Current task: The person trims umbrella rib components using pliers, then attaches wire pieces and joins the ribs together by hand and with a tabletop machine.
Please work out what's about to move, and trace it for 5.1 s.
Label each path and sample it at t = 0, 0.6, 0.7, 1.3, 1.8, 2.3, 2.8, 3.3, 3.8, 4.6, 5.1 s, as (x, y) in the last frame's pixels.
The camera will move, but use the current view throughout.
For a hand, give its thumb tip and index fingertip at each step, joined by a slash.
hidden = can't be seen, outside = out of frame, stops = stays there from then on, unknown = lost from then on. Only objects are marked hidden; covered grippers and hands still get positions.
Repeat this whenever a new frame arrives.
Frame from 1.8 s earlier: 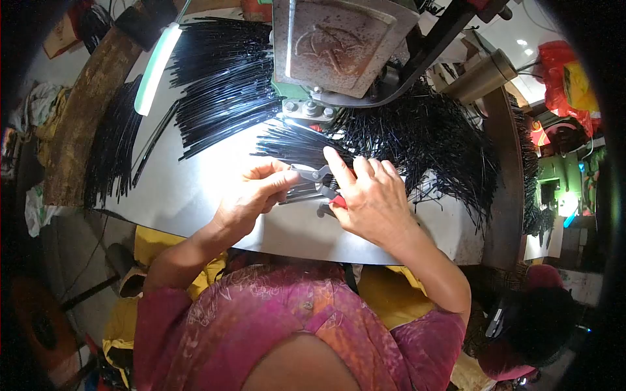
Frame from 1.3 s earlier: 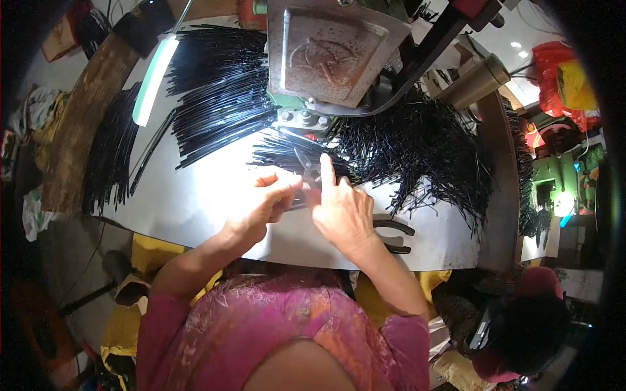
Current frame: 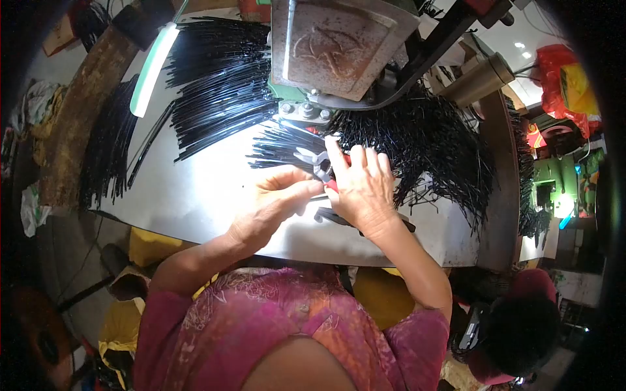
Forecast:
red-handled cutting pliers: (324, 168) (328, 175) (328, 175) (330, 174) (329, 174) (365, 176) (446, 231) (463, 230) (466, 228) (471, 224) (471, 224)
black-handled pliers: (354, 222) (354, 222) (354, 222) (354, 222) (354, 222) (354, 222) (354, 222) (354, 222) (354, 222) (417, 239) (458, 218)
thin black wire rib with end fitting: hidden (254, 221) (256, 220) (254, 222) (253, 222) (249, 223) (278, 222) (295, 226) (207, 191) (275, 171) (357, 226)
left hand: (317, 182)/(316, 187) (299, 164)/(296, 175) (298, 168)/(294, 179) (296, 163)/(299, 172) (295, 163)/(298, 170) (298, 169)/(305, 170) (303, 166)/(309, 159) (310, 163)/(316, 157) (206, 107)/(212, 112) (212, 140)/(216, 141) (284, 213)/(283, 208)
right hand: (335, 186)/(333, 138) (336, 192)/(339, 144) (338, 191)/(341, 143) (344, 179)/(343, 145) (348, 173)/(344, 148) (352, 185)/(363, 164) (424, 228)/(451, 216) (439, 238)/(457, 216) (444, 202)/(449, 194) (420, 247)/(421, 232) (459, 227)/(459, 209)

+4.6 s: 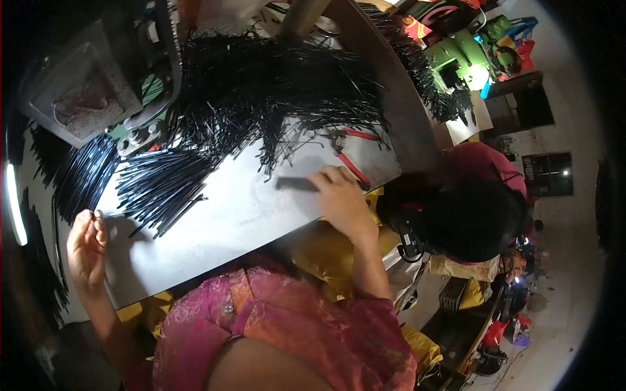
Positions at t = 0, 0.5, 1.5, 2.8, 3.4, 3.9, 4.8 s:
black-handled pliers: (315, 185) (352, 141) (354, 150) stops
thin black wire rib with end fitting: (132, 212) (219, 218) (212, 223) stops
black folding rib assembly: hidden hidden (135, 223) (121, 188) (118, 177) (115, 167) (118, 160)
short black wire link: hidden hidden (221, 124) (216, 126) (183, 133) (161, 119) (156, 120)
left hand: (84, 216)/(88, 214) (162, 241)/(158, 238) (149, 235)/(144, 228) (128, 177)/(129, 165) (122, 166)/(122, 157) stops
right hand: (319, 192)/(311, 178) (357, 149)/(348, 131) (229, 142)/(228, 137) (218, 111)/(221, 111) (189, 118)/(188, 118) (156, 119)/(152, 118) (152, 120)/(149, 118)

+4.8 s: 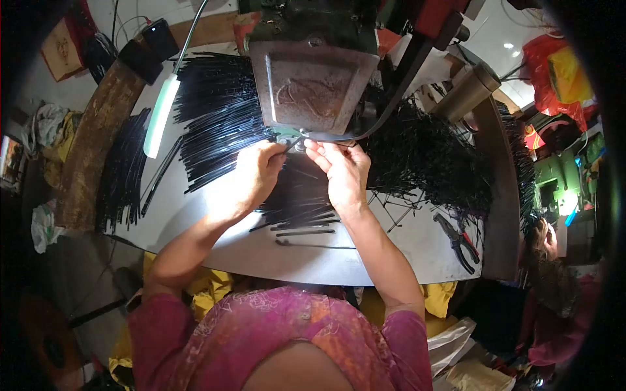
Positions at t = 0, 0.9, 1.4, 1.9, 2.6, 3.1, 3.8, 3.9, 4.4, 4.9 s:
black folding rib assembly: (279, 152) (299, 162) (307, 196) (326, 179) (318, 171) (318, 171) (282, 175) (280, 196) (301, 158) (296, 137)
short black wire link: (331, 143) (333, 162) (345, 187) hidden hidden hidden hidden hidden hidden hidden
black channel rib: hidden hidden hidden (250, 144) (250, 170) (253, 171) (257, 211) (262, 223) hidden hidden
left hand: (282, 156)/(283, 148) (286, 162)/(289, 163) (297, 195)/(297, 198) (259, 142)/(261, 134) (277, 153)/(280, 142) (278, 153)/(282, 142) (274, 181)/(278, 194) (287, 190)/(288, 201) (291, 161)/(297, 166) (281, 130)/(284, 141)
right hand: (328, 140)/(325, 136) (333, 164)/(333, 164) (318, 187)/(316, 183) (325, 157)/(328, 173) (311, 148)/(314, 163) (313, 149)/(312, 163) (299, 154)/(297, 163) (296, 158)/(291, 159) (345, 146)/(335, 144) (343, 140)/(332, 136)

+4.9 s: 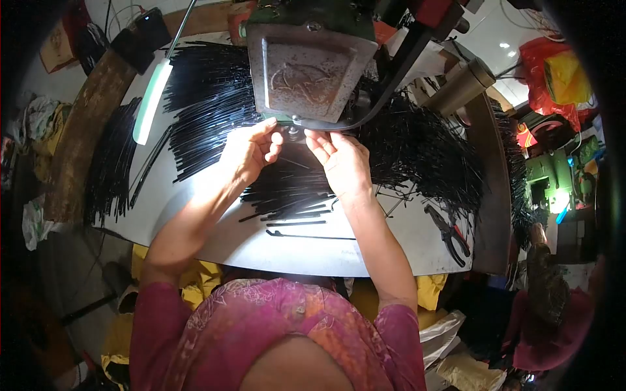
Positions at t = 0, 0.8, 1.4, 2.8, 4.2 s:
thin black wire rib with end fitting: (319, 238) (319, 238) (319, 238) (325, 198) (331, 194)
black folding rib assembly: (288, 125) (287, 128) (292, 134) (255, 187) (266, 187)
left hand: (273, 118)/(276, 129) (274, 122)/(280, 133) (274, 123)/(281, 133) (276, 156)/(283, 145) (284, 155)/(283, 126)
right hand: (336, 130)/(324, 126) (334, 131)/(321, 128) (333, 132)/(324, 135) (306, 146)/(304, 145) (300, 134)/(294, 139)

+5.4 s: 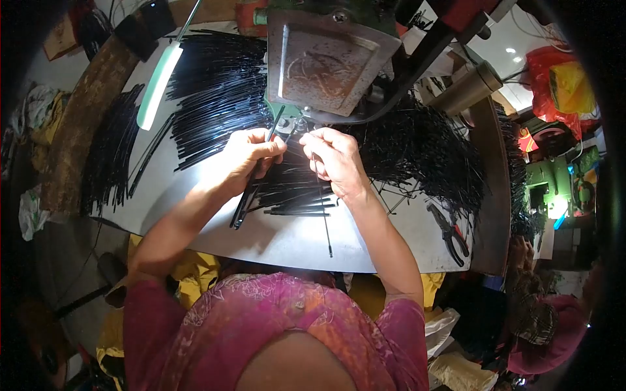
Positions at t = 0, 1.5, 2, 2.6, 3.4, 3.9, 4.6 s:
black folding rib assembly: (255, 171) (150, 156) hidden hidden hidden hidden hidden
bundle of black ribs: (217, 127) (217, 127) (218, 124) (226, 108) (232, 184) (235, 189) (241, 188)
left hand: (285, 146)/(278, 154) (170, 147)/(165, 132) (207, 160)/(204, 98) (208, 130)/(215, 95) (255, 202)/(209, 157) (222, 120)/(222, 107) (251, 148)/(252, 135)
right hand: (307, 141)/(303, 143) (343, 153)/(339, 155) (328, 159)/(322, 159) (333, 169)/(328, 170) (340, 174)/(334, 175) (246, 274)/(227, 264) (220, 267)/(203, 244)

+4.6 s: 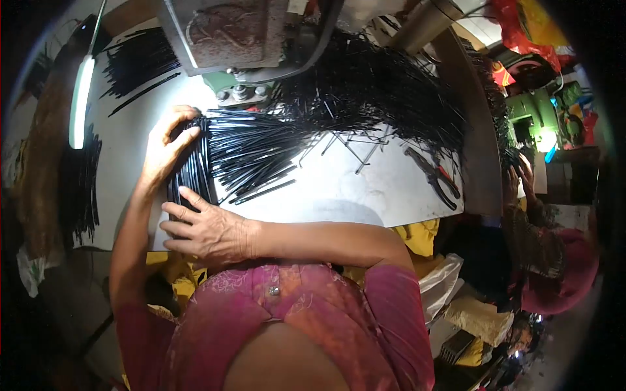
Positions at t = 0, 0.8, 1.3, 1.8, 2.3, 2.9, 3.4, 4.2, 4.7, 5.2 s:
bundle of black ribs: (194, 174) (185, 187) stops
short black rib strut: hidden (241, 121) (218, 106) (216, 102) (218, 101) (247, 114) (293, 124) (284, 92) (275, 85) (274, 86)
short black wire link: hidden (350, 135) (273, 111) (254, 93) (253, 90) (255, 96) (292, 106) (298, 95) (292, 84) (291, 84)
black channel rib: hidden hidden hidden hidden hidden hidden (166, 188) (198, 126) (203, 122) (204, 121)
left hand: (196, 131)/(194, 118) (258, 146)/(255, 139) (209, 118)/(207, 109) (209, 109)/(209, 102) (211, 108)/(211, 102) (260, 144)/(253, 131) (165, 154)/(161, 158) (208, 119)/(208, 109) (213, 117)/(211, 103) (212, 115)/(211, 103)
right hand: (193, 261)/(170, 243) (357, 148)/(359, 143) (266, 119)/(265, 116) (251, 99)/(251, 106) (247, 95)/(247, 98) (242, 92)/(237, 101) (290, 106)/(287, 105) (281, 95)/(280, 94) (274, 83)/(268, 79) (273, 85)/(266, 80)

